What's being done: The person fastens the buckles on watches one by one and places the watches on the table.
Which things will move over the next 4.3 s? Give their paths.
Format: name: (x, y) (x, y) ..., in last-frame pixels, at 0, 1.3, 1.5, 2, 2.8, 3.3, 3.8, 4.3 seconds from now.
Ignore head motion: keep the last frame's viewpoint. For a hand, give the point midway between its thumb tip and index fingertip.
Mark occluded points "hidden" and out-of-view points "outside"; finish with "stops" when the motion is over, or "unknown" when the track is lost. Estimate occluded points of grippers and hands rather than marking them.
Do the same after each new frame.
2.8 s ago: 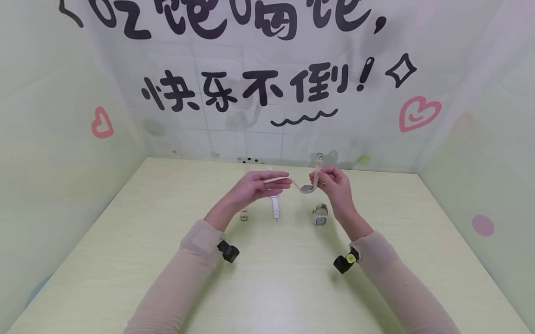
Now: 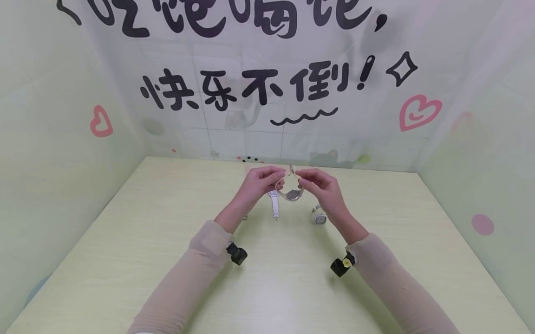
left hand: (278, 173) (280, 177) (281, 178) (284, 179) (284, 176) (285, 178) stops

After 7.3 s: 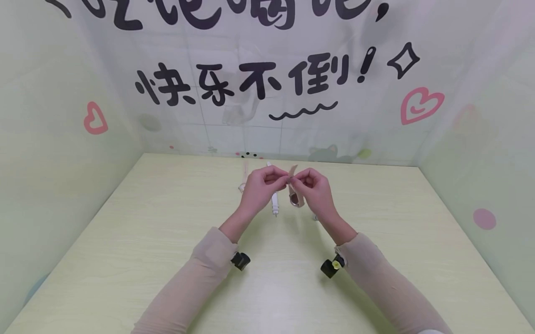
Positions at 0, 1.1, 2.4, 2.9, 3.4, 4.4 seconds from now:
beige watch with round face: (295, 194) (294, 194) (298, 195) (296, 189) (295, 189) (282, 192)

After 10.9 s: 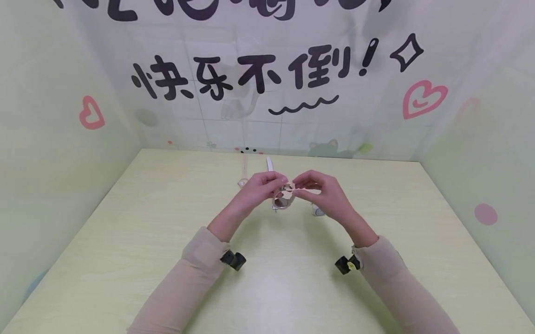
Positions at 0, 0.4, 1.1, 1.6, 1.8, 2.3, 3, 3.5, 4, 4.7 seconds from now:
beige watch with round face: (285, 195) (286, 194) (287, 194) (288, 192) (287, 191) (289, 191) (291, 190) (290, 189) stops

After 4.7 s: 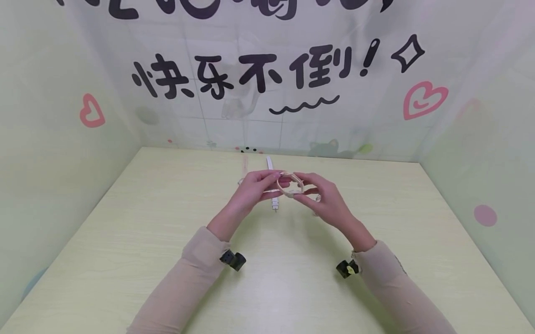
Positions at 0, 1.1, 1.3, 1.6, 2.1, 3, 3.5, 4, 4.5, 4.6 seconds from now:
beige watch with round face: (290, 185) (294, 177) (294, 178) (293, 182) (293, 193) (293, 202) stops
left hand: (275, 174) (280, 174) (282, 177) (283, 182) (284, 195) (280, 196) (271, 190) (265, 196) stops
right hand: (286, 185) (289, 177) (289, 177) (287, 182) (288, 196) (291, 206) (294, 199) (294, 196) (292, 191) (291, 190)

